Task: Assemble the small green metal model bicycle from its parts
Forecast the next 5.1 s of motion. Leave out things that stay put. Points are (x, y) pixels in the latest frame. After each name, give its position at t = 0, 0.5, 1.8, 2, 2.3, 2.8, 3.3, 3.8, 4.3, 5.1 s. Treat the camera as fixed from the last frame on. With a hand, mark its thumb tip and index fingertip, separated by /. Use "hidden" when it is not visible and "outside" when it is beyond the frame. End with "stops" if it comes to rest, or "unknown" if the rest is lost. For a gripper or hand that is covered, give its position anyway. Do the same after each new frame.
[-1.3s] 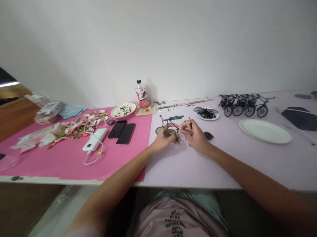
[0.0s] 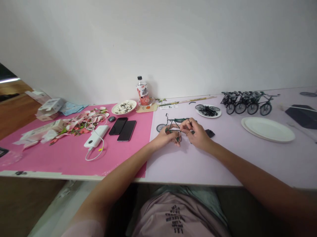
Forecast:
small green model bicycle frame: (174, 128) (174, 128) (174, 127) (174, 127) (174, 128) (175, 129) (170, 123) stops
small black screwdriver: (191, 125) (191, 125) (191, 130) (191, 130) (191, 130) (190, 131) (191, 122) (193, 121) (199, 118) (195, 118)
left hand: (182, 135)/(180, 130) (182, 134)/(180, 130) (181, 133)/(180, 130) (180, 132)/(180, 130) (179, 132)/(179, 130) (181, 135)/(180, 133) (177, 128)/(175, 123) (176, 126)/(174, 121) (182, 128)/(177, 123) (183, 134)/(177, 123)
right hand: (182, 128)/(190, 130) (182, 128)/(190, 129) (182, 130)/(183, 130) (183, 130)/(183, 130) (182, 131)/(185, 130) (183, 132)/(189, 133) (181, 130)/(191, 128) (180, 130)/(192, 128) (182, 125)/(196, 123) (182, 126)/(193, 125)

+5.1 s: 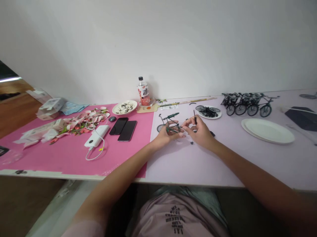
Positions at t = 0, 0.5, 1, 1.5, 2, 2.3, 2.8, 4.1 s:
small black screwdriver: (195, 118) (193, 118) (192, 121) (192, 121) (187, 119) (183, 117) (186, 118) (191, 120)
right hand: (183, 126)/(194, 126) (182, 129)/(193, 126) (181, 130)/(192, 127) (181, 129)/(191, 127) (176, 129)/(187, 125) (175, 125)/(184, 123) (177, 127)/(186, 125) (179, 124)/(190, 126)

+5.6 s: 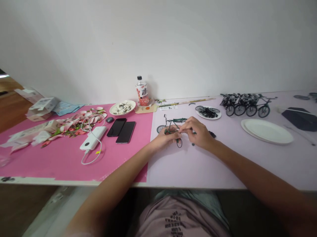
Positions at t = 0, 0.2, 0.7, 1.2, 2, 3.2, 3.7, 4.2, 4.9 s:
small green model bicycle frame: (173, 127) (172, 127) (172, 127) (167, 122) (168, 122) (166, 122) (160, 119) (162, 119) (172, 125)
small black screwdriver: (192, 131) (192, 131) (188, 129) (183, 123) (185, 127) (188, 118) hidden hidden hidden
left hand: (183, 137)/(181, 132) (182, 136)/(181, 131) (181, 134)/(180, 131) (179, 129)/(174, 124) (177, 130)/(174, 125) (173, 129)/(171, 124) (167, 124)/(163, 120) (171, 125)/(165, 121) (183, 133)/(178, 130)
right hand: (186, 128)/(182, 133) (186, 128)/(182, 132) (183, 128)/(182, 130) (184, 124)/(188, 130) (181, 127)/(188, 132) (187, 120)/(186, 123) (178, 134)/(177, 135) (176, 136)/(176, 136) (182, 126)/(180, 131)

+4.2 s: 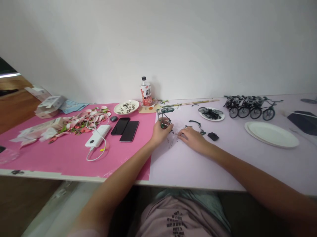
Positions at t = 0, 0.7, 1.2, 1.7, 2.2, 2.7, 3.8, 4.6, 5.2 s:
small green model bicycle frame: (165, 119) (175, 126) stops
left hand: (173, 125)/(168, 121) (186, 134)/(181, 130) (186, 135)/(183, 132) (187, 136)/(182, 132) (185, 134)/(182, 130) (183, 130)/(178, 126) (180, 131)/(177, 127) stops
right hand: (179, 136)/(178, 136) (185, 127)/(183, 132) (184, 128)/(183, 132) (185, 128)/(182, 133) (184, 130)/(181, 128) (187, 124)/(187, 126) (185, 127)/(185, 128) stops

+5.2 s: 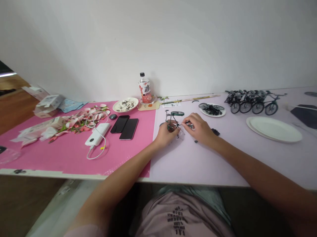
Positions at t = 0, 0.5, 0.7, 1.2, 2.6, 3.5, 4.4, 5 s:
right hand: (184, 124)/(184, 126) (184, 124)/(185, 126) (183, 125)/(184, 128) (182, 127)/(181, 127) (183, 125)/(189, 131) (184, 127)/(186, 127) stops

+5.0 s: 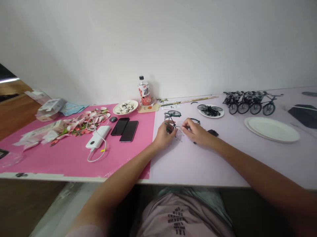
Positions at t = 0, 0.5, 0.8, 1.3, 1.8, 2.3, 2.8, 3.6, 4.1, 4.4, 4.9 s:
small green model bicycle frame: (170, 122) (171, 122) (171, 122) (170, 121) (169, 121) (170, 122) (170, 122) (171, 122) (159, 117) (164, 120) (170, 121)
small black screwdriver: (186, 127) (189, 125) (187, 126) (191, 120) (203, 114) hidden hidden (196, 119) (204, 113) (204, 114) hidden
left hand: (177, 129)/(174, 124) (178, 130)/(175, 124) (178, 130)/(175, 124) (180, 130)/(174, 123) (180, 129)/(174, 123) (182, 129)/(176, 123) (181, 129)/(175, 123) (179, 125)/(176, 126) (166, 118)/(164, 121) (172, 121)/(170, 124) (176, 123)/(175, 125)
right hand: (182, 128)/(184, 129) (183, 125)/(188, 130) (182, 127)/(186, 129) (189, 118)/(197, 124) (193, 116)/(200, 118) (180, 135)/(187, 131) (181, 134)/(186, 132) (187, 124)/(196, 123) (199, 112)/(206, 113) (197, 121)/(206, 119) (189, 123)/(198, 121)

